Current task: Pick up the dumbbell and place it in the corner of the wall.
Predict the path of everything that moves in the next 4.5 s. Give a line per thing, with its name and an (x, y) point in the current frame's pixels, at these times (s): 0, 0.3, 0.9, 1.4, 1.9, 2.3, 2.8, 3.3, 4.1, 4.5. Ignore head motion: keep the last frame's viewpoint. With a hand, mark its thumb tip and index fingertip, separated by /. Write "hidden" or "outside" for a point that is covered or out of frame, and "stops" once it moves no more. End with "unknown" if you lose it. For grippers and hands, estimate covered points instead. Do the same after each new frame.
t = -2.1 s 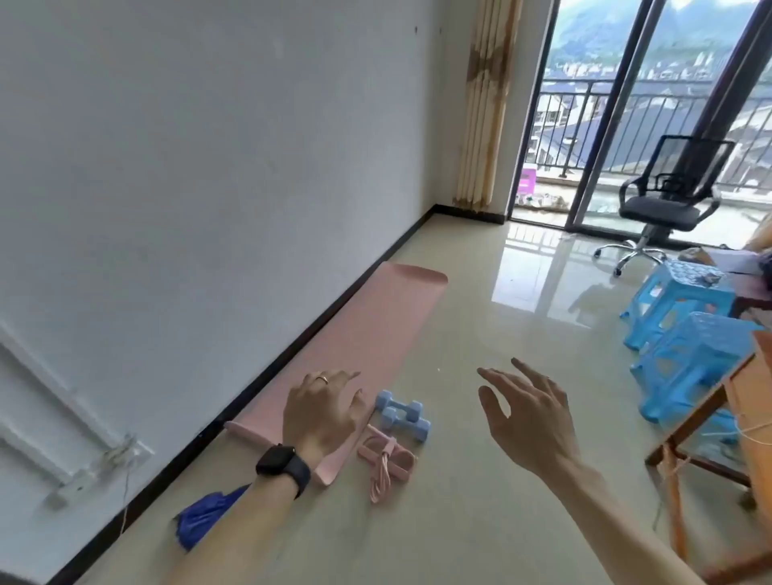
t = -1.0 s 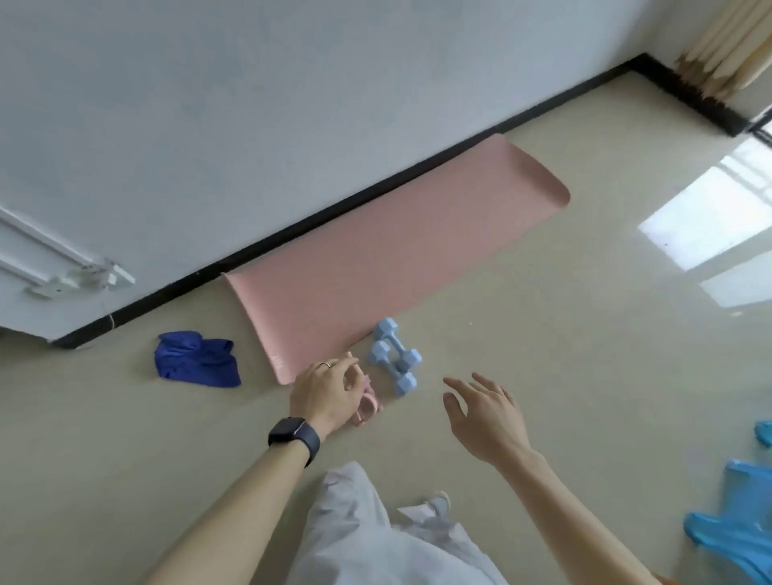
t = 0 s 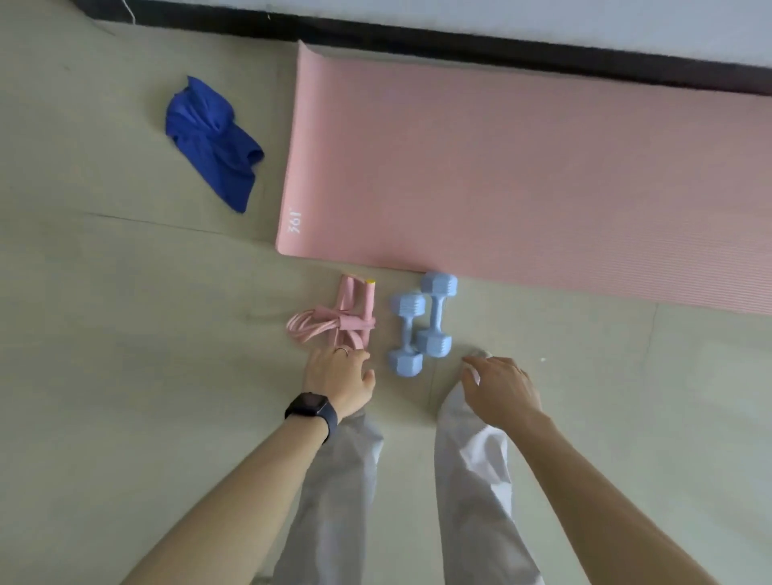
light blue dumbbell: (408, 334) (408, 334) (404, 333) (391, 363) (565, 581) hidden hidden hidden hidden hidden
light blue dumbbell: (437, 314) (437, 314) (439, 317) (472, 380) hidden hidden hidden hidden hidden hidden
left hand: (372, 367)/(370, 355) (405, 333)/(396, 322) (408, 333)/(403, 329) (400, 360)/(391, 349) outside/(632, 520) unknown
right hand: (471, 368)/(464, 363) (449, 323)/(452, 316) (436, 321)/(441, 312) (467, 386)/(467, 367) unknown

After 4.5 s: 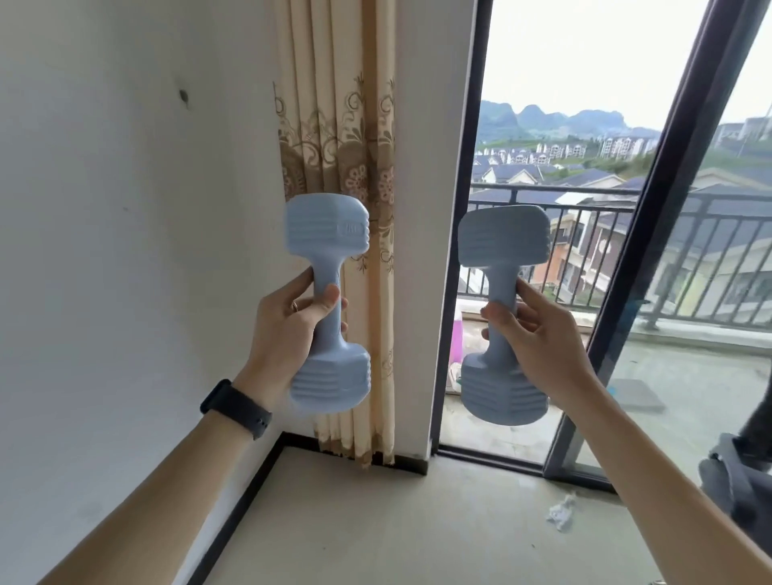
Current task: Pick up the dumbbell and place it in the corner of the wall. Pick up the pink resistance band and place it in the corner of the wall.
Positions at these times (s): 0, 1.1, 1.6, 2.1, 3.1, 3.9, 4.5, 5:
light blue dumbbell: (327, 302) (412, 390) (397, 456) (396, 482) (397, 484) (397, 484) hidden hidden
light blue dumbbell: (503, 314) (446, 402) (426, 473) (420, 498) (418, 494) (418, 494) hidden hidden
left hand: (338, 289)/(345, 279) (416, 385)/(416, 390) (402, 452)/(402, 453) (399, 480)/(399, 483) (402, 462)/(402, 460) (370, 302)/(360, 299) unknown
right hand: (488, 304)/(488, 284) (442, 393)/(441, 394) (422, 462)/(422, 467) (416, 489)/(417, 493) (416, 457)/(414, 461) (402, 287)/(392, 285) outside unknown

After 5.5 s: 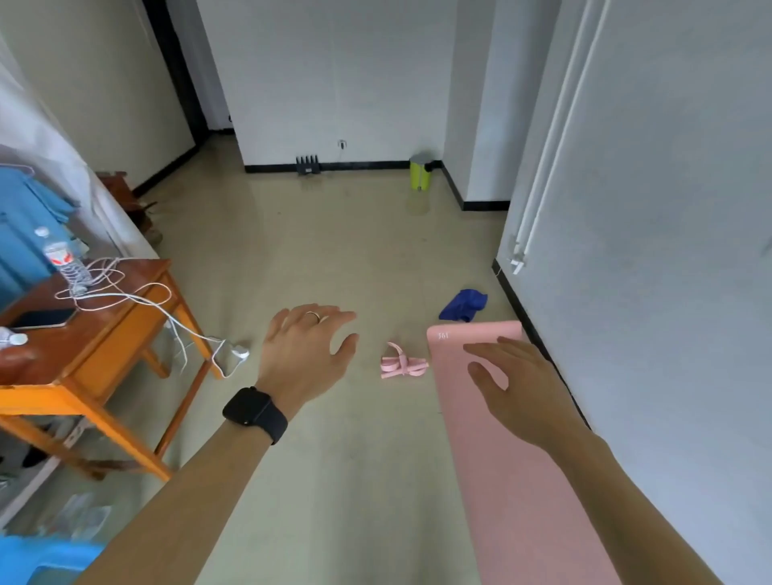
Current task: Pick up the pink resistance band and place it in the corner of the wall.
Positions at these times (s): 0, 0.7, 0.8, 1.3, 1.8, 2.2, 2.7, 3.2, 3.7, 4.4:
pink resistance band with handles: (403, 364) (403, 364) (403, 364) (403, 364) (403, 364) (402, 365) (401, 352) (436, 287) (487, 266) (335, 412)
left hand: (350, 336)/(350, 316) (335, 289)/(341, 285) (341, 291)/(347, 289) (368, 286)/(370, 287) (381, 339)/(384, 339) (384, 377)/(387, 370) (381, 349)/(386, 346) (408, 283)/(416, 276) (455, 254)/(478, 244) (383, 383)/(401, 378)
right hand: (478, 368)/(469, 349) (399, 304)/(399, 299) (399, 305)/(400, 302) (413, 298)/(413, 300) (410, 339)/(413, 340) (413, 375)/(411, 372) (408, 362)/(408, 361) (439, 298)/(439, 296) (467, 285)/(469, 276) (283, 456)/(284, 450)

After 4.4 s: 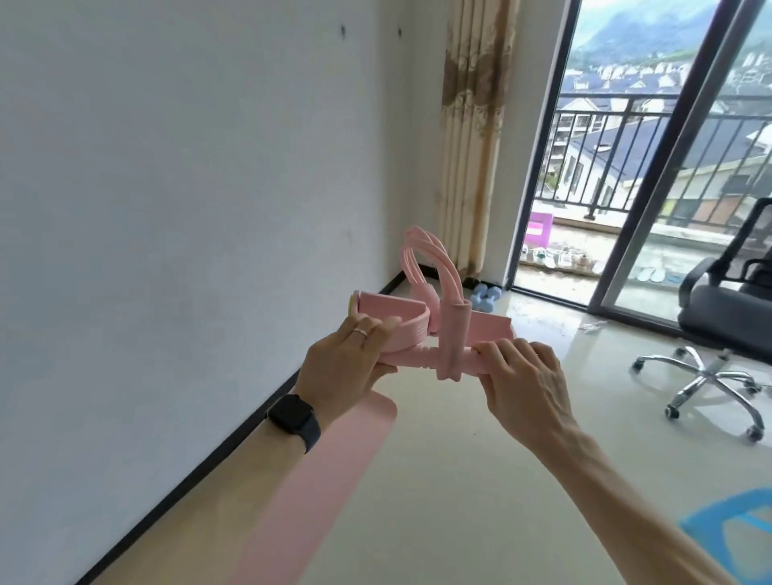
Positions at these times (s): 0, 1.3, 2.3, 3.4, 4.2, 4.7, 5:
pink resistance band with handles: (446, 326) (508, 288) (474, 215) (446, 247) (447, 274) (451, 288) (451, 285)
left hand: (391, 367)/(390, 319) (484, 269)/(486, 275) (448, 210)/(450, 208) (435, 251)/(436, 253) (435, 279)/(436, 276) (437, 288)/(431, 290) (438, 286)/(431, 285)
right hand: (487, 373)/(486, 360) (517, 295)/(521, 296) (494, 215)/(497, 220) (460, 249)/(462, 249) (457, 283)/(456, 282) (458, 299)/(459, 296) (456, 297)/(458, 295)

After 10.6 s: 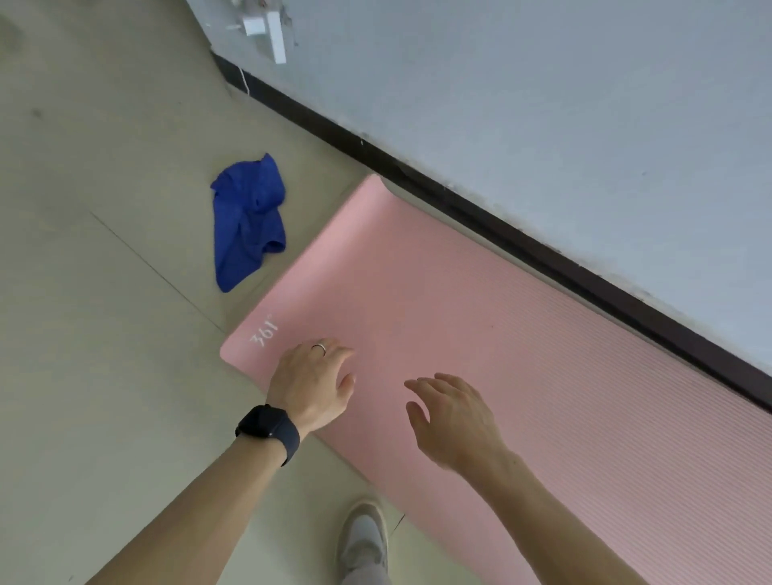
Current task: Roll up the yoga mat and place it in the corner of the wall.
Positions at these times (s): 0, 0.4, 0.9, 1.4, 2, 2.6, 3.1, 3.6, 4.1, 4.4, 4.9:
pink yoga mat: (543, 410) (543, 410) (398, 316) (374, 341) (371, 329) (385, 334) (381, 351) (392, 369) (417, 391) (431, 398) (444, 409)
left hand: (352, 375)/(350, 353) (323, 294)/(315, 257) (321, 268)/(318, 259) (329, 292)/(329, 284) (325, 276)/(321, 276) (341, 301)/(339, 278) (345, 290)/(343, 277) (366, 300)/(359, 287) (383, 320)/(382, 301) (403, 333)/(392, 306) (417, 353)/(396, 330)
right hand: (411, 398)/(405, 373) (377, 341)/(377, 308) (368, 340)/(367, 308) (329, 260)/(336, 274) (332, 268)/(334, 264) (349, 264)/(354, 280) (355, 270)/(369, 276) (375, 289)/(391, 297) (408, 307)/(425, 306) (428, 328)/(418, 294) (441, 349)/(430, 330)

